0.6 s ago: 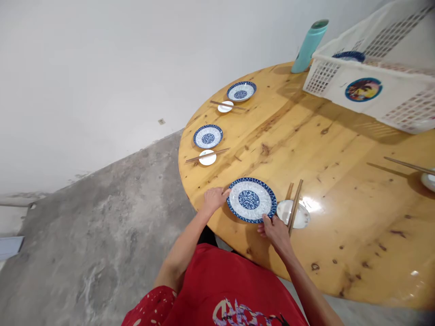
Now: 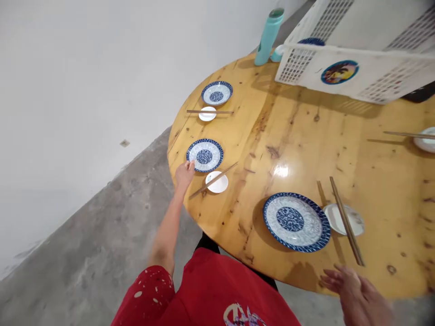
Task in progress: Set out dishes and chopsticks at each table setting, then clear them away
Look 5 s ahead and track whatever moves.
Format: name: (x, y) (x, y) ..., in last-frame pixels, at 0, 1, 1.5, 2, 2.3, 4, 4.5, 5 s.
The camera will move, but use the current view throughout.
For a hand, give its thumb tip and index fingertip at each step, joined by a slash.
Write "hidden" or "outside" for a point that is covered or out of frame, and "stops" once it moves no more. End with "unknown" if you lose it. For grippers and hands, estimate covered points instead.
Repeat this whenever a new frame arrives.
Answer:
blue and white patterned plate: (217, 93) (217, 93) (216, 93) (218, 90) (208, 131) (206, 151) (215, 144) (285, 203)
left hand: (193, 163)/(193, 173) (182, 127)/(182, 133) (205, 95)/(202, 100) (204, 92)/(202, 96) (195, 121)/(189, 123) (202, 140)/(196, 142) (209, 128)/(202, 130) (273, 179)/(263, 179)
right hand: (339, 262)/(329, 267) (234, 237)/(233, 235) (204, 152)/(204, 161) (210, 143)/(210, 152) (221, 141)/(222, 147) (216, 164)/(218, 168) (227, 159)/(222, 166) (310, 229)/(298, 235)

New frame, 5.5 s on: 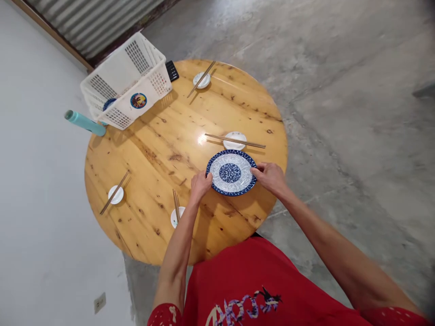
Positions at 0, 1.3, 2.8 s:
blue and white patterned plate: (231, 173) (236, 187) (402, 138)
left hand: (209, 175)/(210, 181) (217, 186)/(216, 184) (362, 142)/(348, 140)

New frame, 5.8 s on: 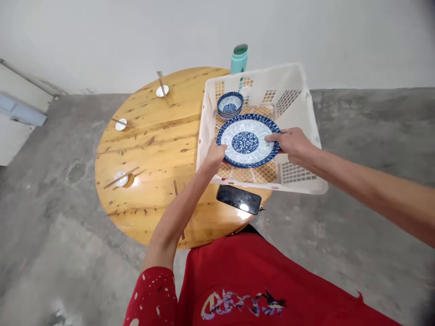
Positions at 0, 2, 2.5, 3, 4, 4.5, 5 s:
blue and white patterned plate: (247, 141) (232, 162) stops
pair of wooden chopsticks: (179, 206) (179, 206) (179, 206) (181, 211) (147, 212) (130, 213) (114, 196)
pair of wooden chopsticks: (121, 177) (121, 177) (121, 177) (121, 177) (121, 177) (127, 177) (119, 191)
left hand: (230, 145)/(230, 142) (211, 174)/(206, 161) (153, 254)/(155, 243) outside/(126, 325) (109, 196)/(110, 191) (120, 185)/(122, 183) (118, 198)/(121, 200)

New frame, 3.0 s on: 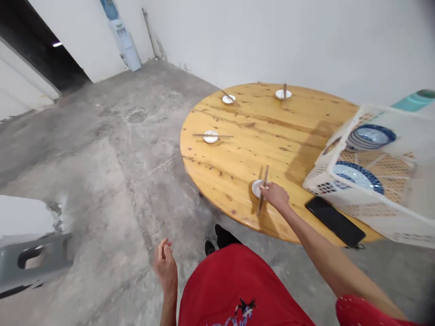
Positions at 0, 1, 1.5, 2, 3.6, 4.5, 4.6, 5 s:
pair of wooden chopsticks: (263, 188) (235, 169) (222, 160) (210, 139) (181, 103) (208, 96) (210, 96) (220, 92)
left hand: (166, 245)/(168, 240) (197, 137)/(199, 134) (205, 136)/(204, 136) (203, 143)/(201, 147) (176, 107)/(178, 114) (220, 91)/(224, 90) (223, 92)/(228, 90) (227, 93)/(227, 96)

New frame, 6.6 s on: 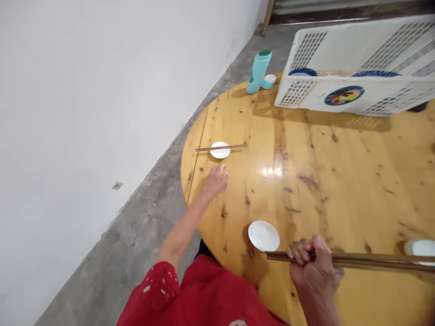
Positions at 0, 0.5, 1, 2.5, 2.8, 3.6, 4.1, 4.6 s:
pair of wooden chopsticks: (350, 260) (293, 232) (293, 222) (363, 285) outside outside outside outside
pair of wooden chopsticks: (220, 148) (225, 143) (287, 217) hidden hidden hidden hidden hidden
small white saucer: (220, 149) (220, 149) (220, 149) (221, 144) (233, 152) (264, 230) (262, 226) (310, 276)
left hand: (226, 173)/(228, 169) (203, 157)/(203, 160) (259, 234)/(258, 235) (213, 149)/(216, 153) (223, 156)/(225, 160) (254, 218)/(247, 221) (255, 216)/(253, 220) (303, 267)/(294, 268)
right hand: (311, 233)/(309, 253) (272, 214)/(269, 230) (287, 207)/(275, 216) (344, 253)/(324, 273) (373, 303)/(356, 323) (390, 315)/outside outside outside

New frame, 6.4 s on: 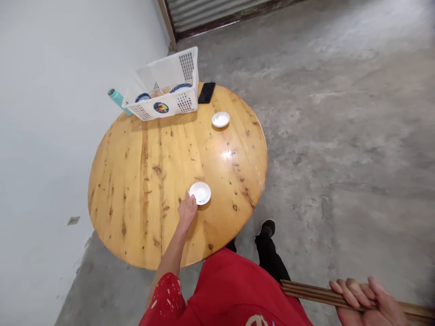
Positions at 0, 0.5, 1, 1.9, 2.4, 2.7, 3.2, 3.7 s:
pair of wooden chopsticks: hidden (392, 232) outside (333, 76) (304, 62) (293, 44) (275, 49) (247, 54)
small white saucer: (200, 193) (198, 189) (206, 162) (218, 123) (219, 126) (219, 130) (219, 129) (221, 127)

